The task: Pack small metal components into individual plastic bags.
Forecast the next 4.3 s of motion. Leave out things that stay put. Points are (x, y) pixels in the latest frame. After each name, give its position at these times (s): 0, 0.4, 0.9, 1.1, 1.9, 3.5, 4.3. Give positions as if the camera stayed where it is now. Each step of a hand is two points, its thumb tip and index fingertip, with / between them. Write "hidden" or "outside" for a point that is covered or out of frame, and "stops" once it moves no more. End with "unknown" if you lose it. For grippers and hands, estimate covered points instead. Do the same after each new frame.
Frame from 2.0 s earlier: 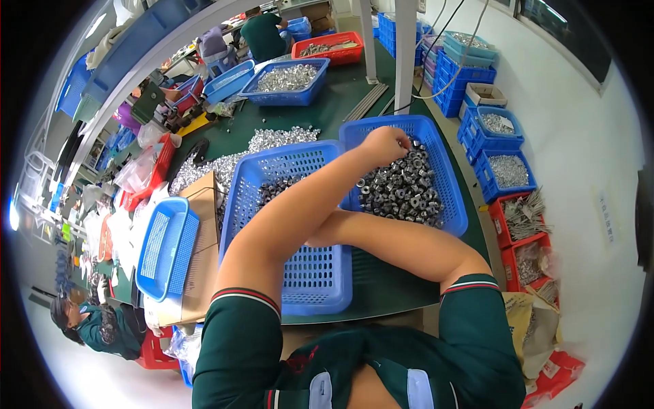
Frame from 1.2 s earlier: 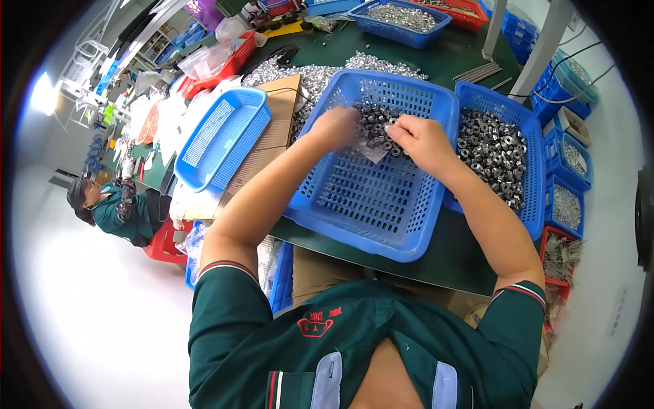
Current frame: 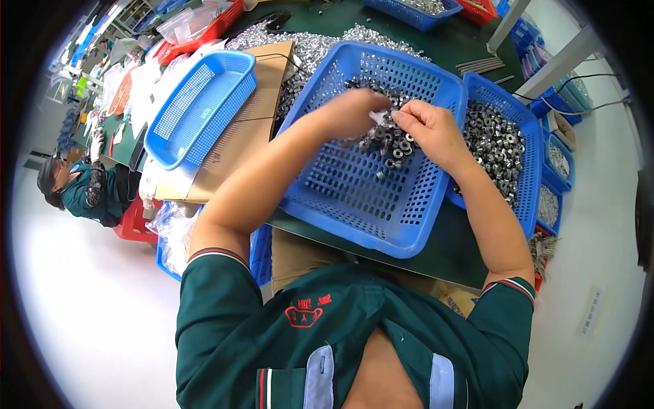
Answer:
small clear plastic bag with white label: (379, 119) (374, 121) (376, 117) (383, 134) (382, 128) (384, 122) (388, 124)
left hand: (373, 127)/(383, 114) (339, 132)/(344, 128) (368, 157)/(371, 140) (386, 156)/(391, 147) (391, 106)/(390, 109) (380, 99)/(384, 105) (384, 100)/(385, 109)
right hand: (397, 116)/(403, 123) (397, 119)/(404, 125) (395, 118)/(401, 123) (396, 118)/(400, 123) (407, 107)/(406, 110) (403, 114)/(407, 118) (401, 121)/(412, 129)

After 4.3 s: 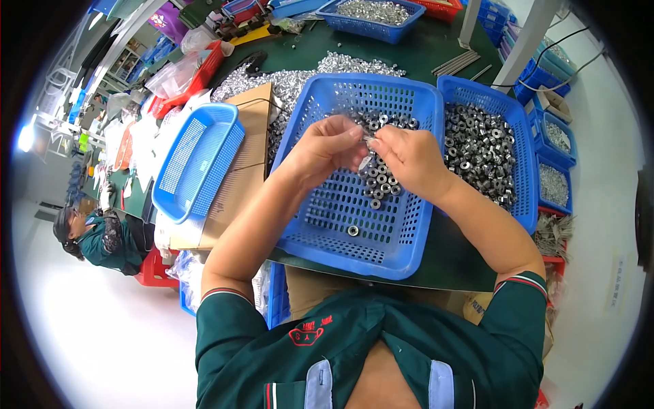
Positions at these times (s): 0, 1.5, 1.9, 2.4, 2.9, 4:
small clear plastic bag with white label: (365, 149) (362, 150) (363, 149) (361, 149) (354, 140) (364, 147)
round silver metal nut: (353, 231) (366, 141) (369, 146) hidden hidden hidden
left hand: (356, 127)/(359, 135) (357, 130)/(362, 138) (358, 133)/(359, 144) (359, 128)/(359, 136) (360, 178)/(358, 167) (361, 133)/(361, 140)
right hand: (375, 144)/(388, 149) (373, 146)/(378, 148) (372, 153)/(385, 152) (373, 136)/(381, 155) (375, 128)/(382, 148) (376, 149)/(386, 150)

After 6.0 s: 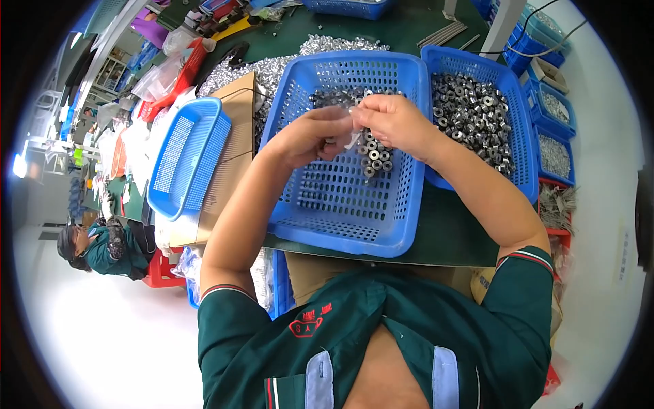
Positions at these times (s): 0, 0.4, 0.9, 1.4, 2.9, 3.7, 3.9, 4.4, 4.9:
small clear plastic bag with white label: (349, 125) (347, 129) (352, 124) (345, 129) (338, 133) (346, 132) (346, 131) (347, 132) (338, 125)
left hand: (352, 123)/(352, 130) (340, 110)/(349, 112) (344, 109)/(343, 117) (358, 65)/(353, 70) (374, 189)/(360, 176) (345, 126)/(344, 117) (342, 123)/(347, 122) (344, 119)/(350, 123) (354, 157)/(361, 153)
right hand: (354, 112)/(358, 128) (358, 121)/(362, 133) (362, 127)/(371, 128) (346, 116)/(355, 125) (359, 101)/(363, 116) (356, 120)/(359, 124) (359, 125)/(362, 125) (353, 125)/(366, 130) (358, 105)/(368, 125)

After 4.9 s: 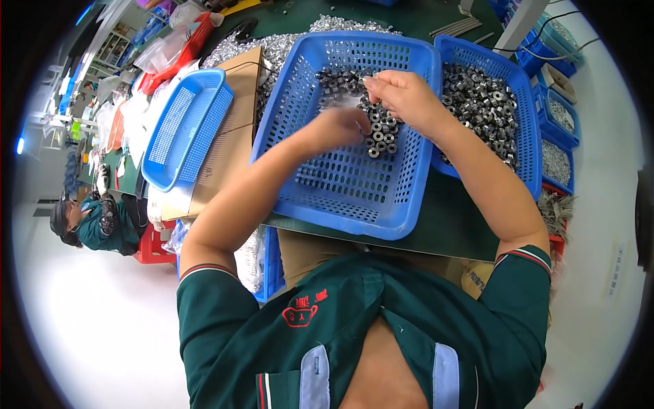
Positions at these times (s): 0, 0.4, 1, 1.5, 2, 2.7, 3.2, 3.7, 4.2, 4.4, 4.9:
left hand: (358, 135)/(365, 131) (363, 149)/(366, 139) (344, 85)/(352, 94) (348, 91)/(351, 99) (349, 88)/(352, 96) (378, 136)/(373, 134) (345, 92)/(356, 88) (346, 93)/(353, 99) (346, 96)/(349, 98) (340, 62)/(346, 66) (478, 88)/(480, 83)
right hand: (367, 81)/(375, 103) (364, 88)/(373, 103) (363, 98)/(373, 107) (361, 107)/(378, 110) (363, 93)/(373, 111) (365, 86)/(372, 100) (365, 92)/(372, 106) (364, 110)/(377, 110) (356, 103)/(365, 117) (351, 105)/(360, 116) (352, 136)/(340, 121)

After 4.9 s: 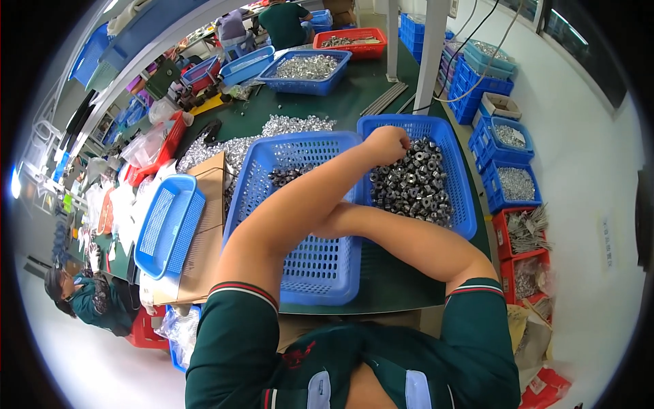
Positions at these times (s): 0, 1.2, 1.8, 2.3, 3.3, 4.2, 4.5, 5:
small clear plastic bag with white label: hidden (285, 196) (295, 204) (297, 206) (287, 195) (297, 205) (297, 205) (286, 196)
left hand: (403, 155)/(406, 150) (319, 213)/(314, 211) (287, 182)/(297, 177) (291, 184)/(295, 191) (324, 226)/(316, 223) (293, 191)/(295, 198) (296, 186)/(298, 191) (321, 230)/(326, 217)
right hand: (298, 229)/(289, 217) (303, 177)/(311, 191) (305, 185)/(310, 192) (303, 198)/(313, 198) (304, 178)/(312, 193) (304, 204)/(314, 203) (305, 193)/(316, 199) (303, 181)/(313, 189)

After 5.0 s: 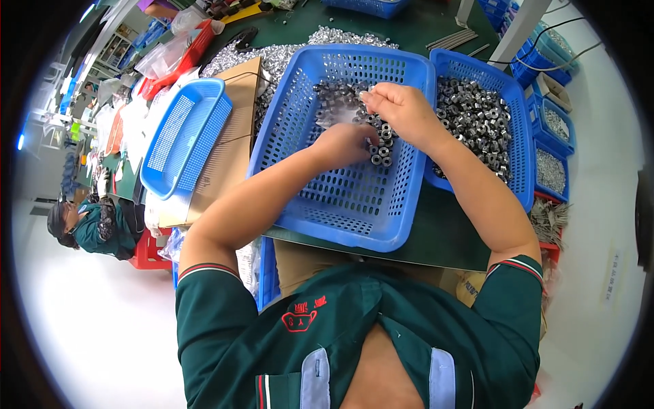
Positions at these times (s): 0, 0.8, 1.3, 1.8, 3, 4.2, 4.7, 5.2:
small clear plastic bag with white label: (340, 110) (349, 121) (353, 122) (350, 121) (350, 118) (350, 123) (337, 133) hidden
left hand: (366, 157)/(375, 144) (346, 99)/(359, 97) (351, 103)/(357, 108) (354, 99)/(359, 108) (341, 95)/(351, 94) (347, 97)/(347, 102) (461, 85)/(456, 84) (488, 84)/(492, 78)
right hand: (365, 96)/(373, 108) (364, 104)/(369, 111) (366, 118)/(377, 120) (363, 111)/(371, 122) (367, 98)/(373, 112) (355, 110)/(362, 119) (338, 138)/(344, 132) (348, 136)/(341, 122)

